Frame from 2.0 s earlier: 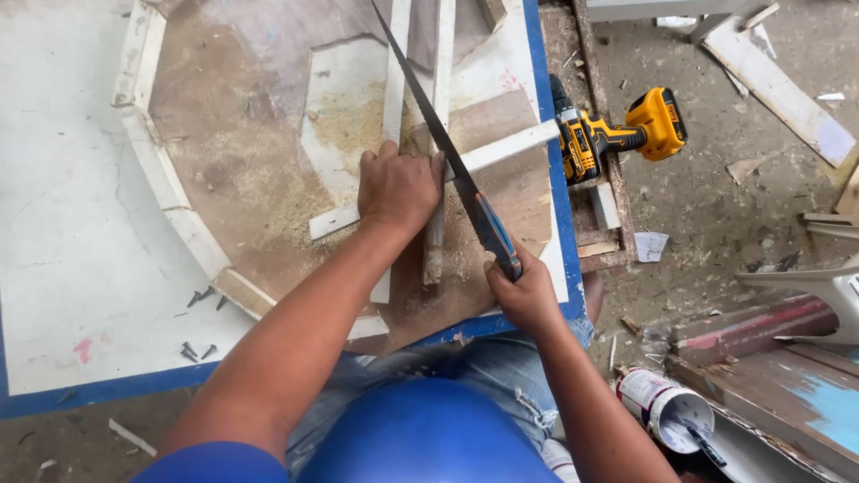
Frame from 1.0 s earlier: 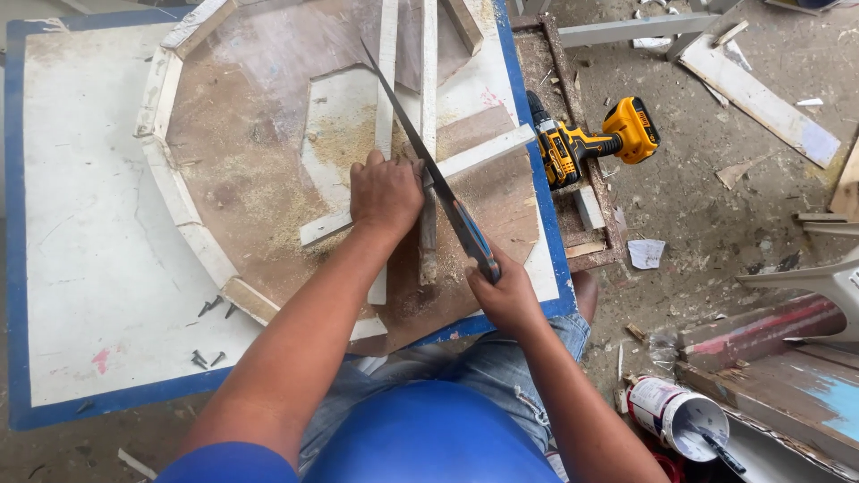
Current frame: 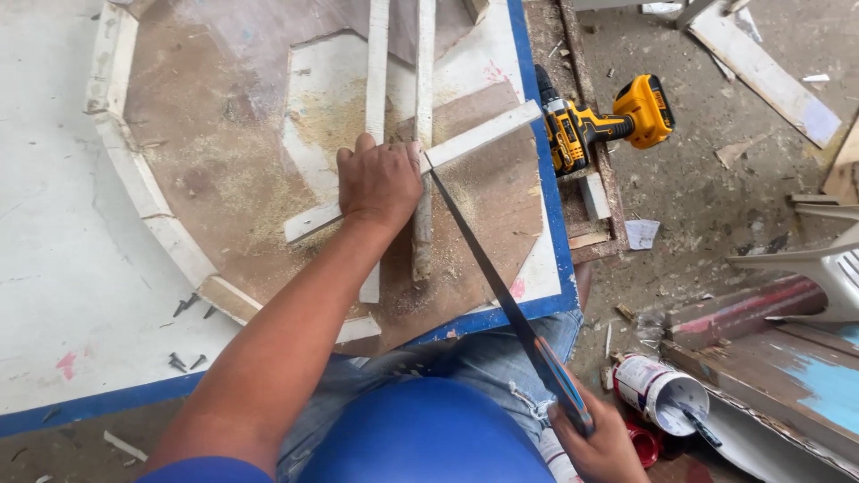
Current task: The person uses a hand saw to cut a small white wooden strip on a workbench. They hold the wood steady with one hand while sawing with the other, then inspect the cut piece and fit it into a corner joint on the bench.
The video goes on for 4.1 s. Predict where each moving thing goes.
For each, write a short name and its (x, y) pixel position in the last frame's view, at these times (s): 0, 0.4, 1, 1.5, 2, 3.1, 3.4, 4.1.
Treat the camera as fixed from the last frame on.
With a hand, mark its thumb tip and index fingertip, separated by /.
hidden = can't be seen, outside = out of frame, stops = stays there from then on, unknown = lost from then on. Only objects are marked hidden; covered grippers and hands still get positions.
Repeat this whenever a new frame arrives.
hand saw with blue handle: (519, 322) (490, 269) (492, 271) (539, 306) (574, 307) (301, 145) (302, 154) (302, 154)
white wooden strip: (413, 168) (411, 169) (357, 201) (347, 204) (346, 205) (271, 188) (419, 215) (497, 252)
left hand: (412, 145)/(400, 174) (418, 142)/(400, 176) (408, 144)/(398, 181) (398, 144)/(397, 183) (404, 141)/(397, 166) (295, 119)/(281, 90) (455, 145)/(439, 141) (347, 254)/(340, 233)
right hand: (552, 408)/(551, 363) (515, 347)/(513, 313) (517, 349)/(514, 315) (561, 412)/(562, 404) (577, 411)/(583, 415) (289, 260)/(279, 221) (440, 292)/(438, 241) (493, 263)/(508, 253)

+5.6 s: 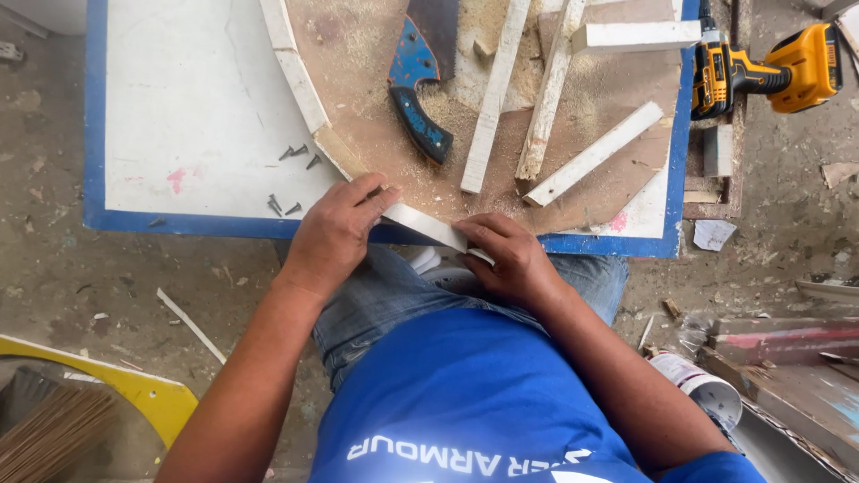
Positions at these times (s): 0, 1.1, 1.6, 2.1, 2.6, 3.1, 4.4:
white wooden strip: (595, 153) (595, 153) (595, 153) (595, 153) (597, 174) (566, 205) (548, 220)
left hand: (381, 209)/(395, 194) (369, 200)/(373, 211) (376, 216)/(373, 213) (441, 253)/(450, 234) (444, 254)/(455, 227) (461, 239)/(464, 222) (467, 254)/(468, 225)
right hand: (457, 251)/(451, 229) (455, 253)/(449, 235) (457, 251)/(451, 231) (592, 196)/(574, 161) (575, 189)/(569, 173) (533, 218)/(524, 197) (510, 254)/(507, 221)

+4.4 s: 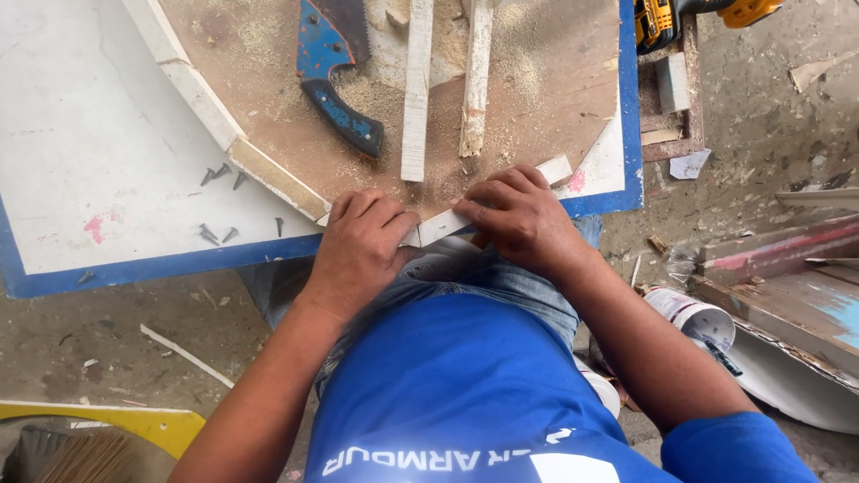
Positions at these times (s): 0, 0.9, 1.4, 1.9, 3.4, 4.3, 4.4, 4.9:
left hand: (423, 248)/(417, 219) (425, 249)/(418, 221) (428, 246)/(418, 221) (424, 245)/(417, 219) (419, 246)/(417, 220) (299, 243)/(298, 193) (313, 242)/(313, 195) (313, 219)/(329, 208)
right hand: (462, 245)/(454, 208) (574, 181)/(568, 143) (566, 184)/(564, 161) (560, 187)/(565, 159) (564, 188)/(571, 156) (565, 189)/(576, 154) (561, 190)/(575, 152) (418, 253)/(413, 219)

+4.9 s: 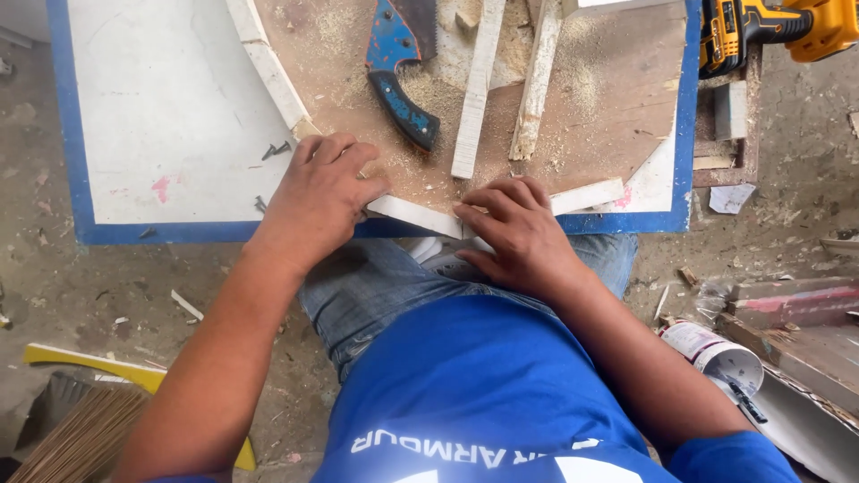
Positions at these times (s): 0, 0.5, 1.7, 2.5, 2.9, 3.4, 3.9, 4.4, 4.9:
left hand: (360, 204)/(376, 195) (368, 207)/(378, 193) (368, 207)/(381, 189) (315, 183)/(337, 147) (327, 198)/(269, 137) (333, 191)/(279, 136) (335, 190)/(279, 136) (312, 184)/(272, 128) (282, 161)/(237, 108)
right hand: (458, 248)/(459, 213) (452, 238)/(456, 215) (453, 239)/(451, 214) (446, 245)/(447, 209) (378, 193)/(367, 165) (352, 163)/(346, 150) (348, 167)/(342, 150) (352, 166)/(343, 143) (562, 117)/(570, 86)

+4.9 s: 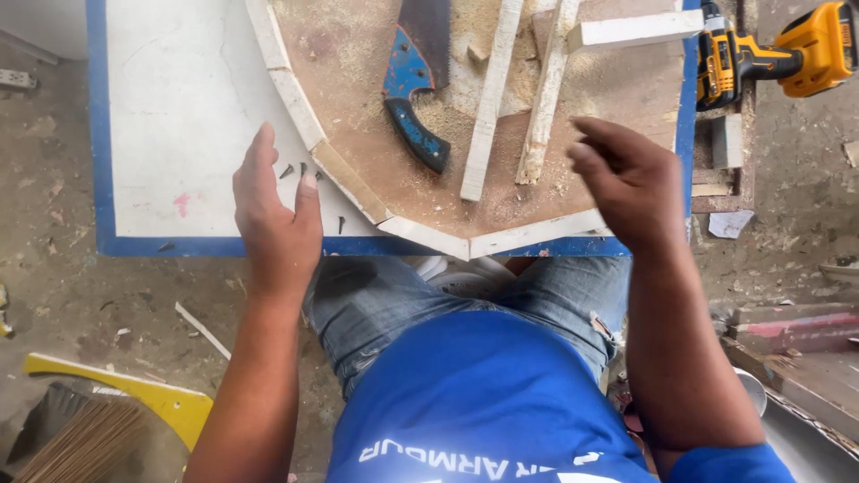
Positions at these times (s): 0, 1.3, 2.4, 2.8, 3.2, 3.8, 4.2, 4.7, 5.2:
hand saw with blue handle: (416, 54) (416, 54) (416, 54) (416, 54) (416, 54) (424, 25) outside outside (739, 263)
left hand: (303, 180)/(266, 131) (495, 248)/(518, 205) (527, 264)/(514, 203) (516, 235)/(501, 187) (509, 226)/(485, 188) (416, 56)/(389, 59) (408, 17)/(401, 18) outside (616, 35)/(641, 15)
right hand: (570, 147)/(577, 119) (624, 227)/(643, 194) (677, 223)/(680, 193) (675, 216)/(682, 191) (677, 216)/(681, 191) (703, 225)/(713, 203) (743, 252)/(758, 230) (730, 202)/outside (704, 363)/(723, 329)

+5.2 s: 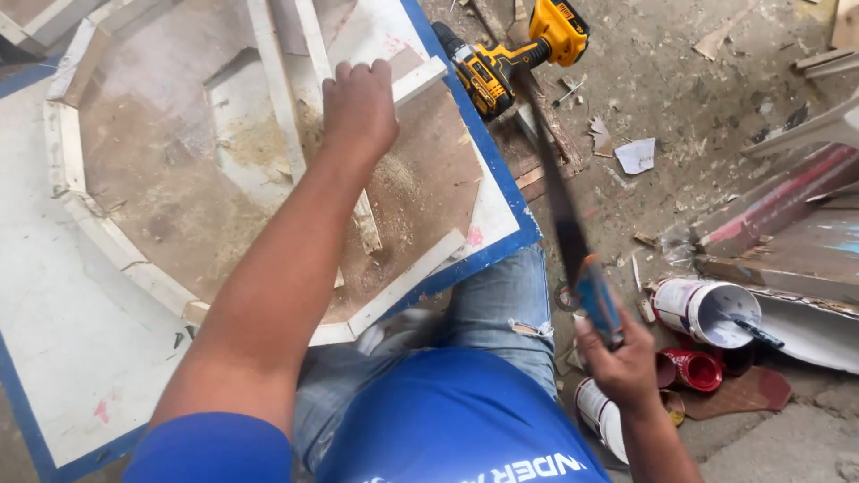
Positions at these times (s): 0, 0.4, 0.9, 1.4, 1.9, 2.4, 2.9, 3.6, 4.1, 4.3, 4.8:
hand saw with blue handle: (569, 228) (515, 246) (516, 244) (504, 212) (493, 205) (499, 201) stops
white wooden strip offcut: (400, 89) (398, 76) (242, 193) (257, 175) (255, 212) stops
left hand: (370, 110)/(381, 87) (359, 104)/(371, 74) (251, 231)/(207, 187) (286, 210)/(254, 177) (250, 239)/(211, 208) (358, 347)/(359, 299) (357, 342)/(361, 300) (359, 339)/(361, 294) (386, 349)/(374, 287) (404, 312)/(387, 269) (464, 255)/(448, 225)
right hand: (579, 330)/(585, 290) (545, 338)/(552, 292) (537, 326)/(541, 285) (527, 305)/(533, 266) (517, 294)/(521, 261) (523, 283)/(525, 253) (522, 286)/(527, 257) (521, 287)/(524, 263) (523, 286)/(525, 262) (522, 285)/(523, 262) (519, 286)/(524, 254)

